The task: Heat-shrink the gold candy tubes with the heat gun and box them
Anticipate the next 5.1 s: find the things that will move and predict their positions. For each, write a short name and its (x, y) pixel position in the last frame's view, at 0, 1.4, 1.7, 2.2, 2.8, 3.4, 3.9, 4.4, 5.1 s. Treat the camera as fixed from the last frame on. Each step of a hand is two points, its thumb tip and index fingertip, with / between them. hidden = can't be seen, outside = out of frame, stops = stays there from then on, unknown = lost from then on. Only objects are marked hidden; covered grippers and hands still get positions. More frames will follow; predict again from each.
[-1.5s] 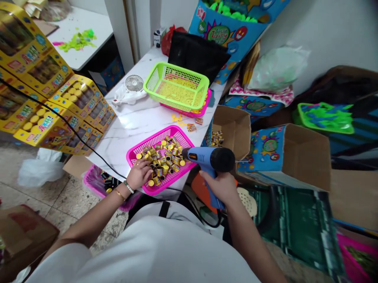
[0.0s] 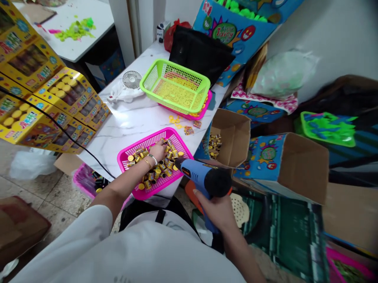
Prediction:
blue heat gun: (206, 181) (220, 182) (224, 188) (199, 199) (225, 199) (225, 186) (214, 163) (216, 174) (236, 184)
left hand: (167, 153)/(166, 149) (154, 159)/(155, 152) (151, 164)/(149, 158) (152, 158)/(155, 154) (169, 172)/(173, 168) (152, 171)/(153, 164) (151, 181)/(150, 169) (156, 150)/(158, 147) (166, 150)/(164, 144)
right hand: (195, 190)/(197, 188) (211, 192)/(213, 197) (218, 202)/(215, 208) (191, 213)/(190, 216) (209, 206)/(208, 208) (217, 201)/(215, 204) (207, 173)/(209, 179) (212, 188)/(214, 195) (229, 196)/(230, 203)

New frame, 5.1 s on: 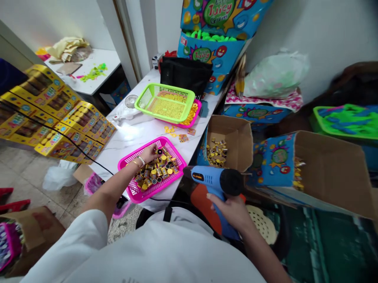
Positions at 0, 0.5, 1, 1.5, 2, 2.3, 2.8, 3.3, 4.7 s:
blue heat gun: (216, 183) (200, 181) (210, 188) (221, 196) (188, 171) (191, 172) (162, 168) (181, 175) (238, 213)
pile of gold candy tubes: (156, 170) (156, 170) (156, 170) (156, 170) (156, 170) (156, 170) (146, 170) (151, 167) (140, 172)
single gold candy tube: (159, 151) (157, 132) (164, 122) (172, 111) stops
left hand: (159, 156)/(158, 152) (154, 129)/(155, 133) unknown
right hand: (209, 194)/(212, 202) (194, 191)/(197, 198) unknown

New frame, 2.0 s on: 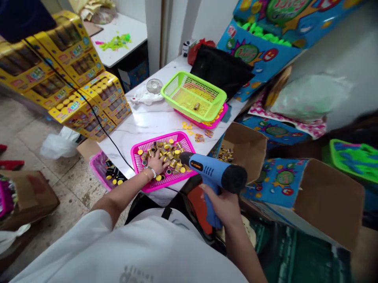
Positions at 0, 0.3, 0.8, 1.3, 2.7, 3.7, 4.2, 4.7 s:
blue heat gun: (215, 174) (219, 175) (186, 163) (206, 176) (274, 224) (181, 196) (200, 194) (217, 191)
pink plastic basket: (164, 161) (164, 161) (163, 158) (164, 158) (162, 160) (171, 171) (161, 168) (87, 164)
pile of gold candy tubes: (165, 159) (165, 159) (158, 161) (163, 158) (154, 162) (158, 174) (158, 169) (94, 166)
left hand: (168, 164)/(165, 156) (173, 175)/(174, 162) (144, 171)/(143, 159) (143, 163)/(139, 158) (138, 182)/(140, 175) (147, 186)/(145, 176) (133, 176)/(135, 169) (68, 188)/(66, 178)
right hand: (202, 184)/(204, 189) (203, 183)/(207, 187) (175, 175)/(179, 178) (189, 185)/(193, 189) (247, 241)/(243, 235) (184, 230)/(180, 213) unknown

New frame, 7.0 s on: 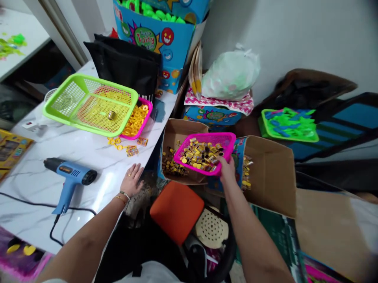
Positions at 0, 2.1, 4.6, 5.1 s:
blue heat gun: (71, 175) (47, 185) (23, 190) (23, 190)
pink plastic basket: (204, 153) (128, 227) (88, 180) (88, 180)
pile of gold candy tubes: (201, 154) (177, 153) stops
single gold candy tube: (112, 116) (112, 116) (125, 101) (158, 142)
left hand: (142, 179)/(144, 167) (45, 207)/(40, 204) (133, 103)/(131, 96) (165, 144)/(164, 138)
right hand: (217, 154)/(225, 151) (155, 235)/(154, 225) unknown

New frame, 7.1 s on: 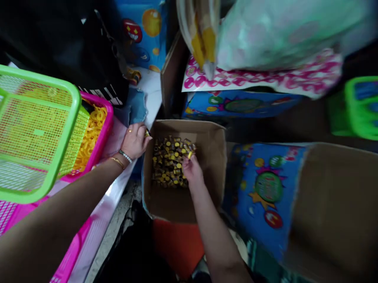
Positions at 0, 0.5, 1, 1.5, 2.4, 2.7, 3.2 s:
single gold candy tube: (146, 134) (156, 231) outside outside outside outside outside
yellow tube cap: (190, 156) outside outside outside outside outside outside
left hand: (151, 137)/(148, 130) (147, 242)/(147, 219) outside outside outside outside outside
right hand: (188, 153)/(187, 154) outside outside outside outside outside outside

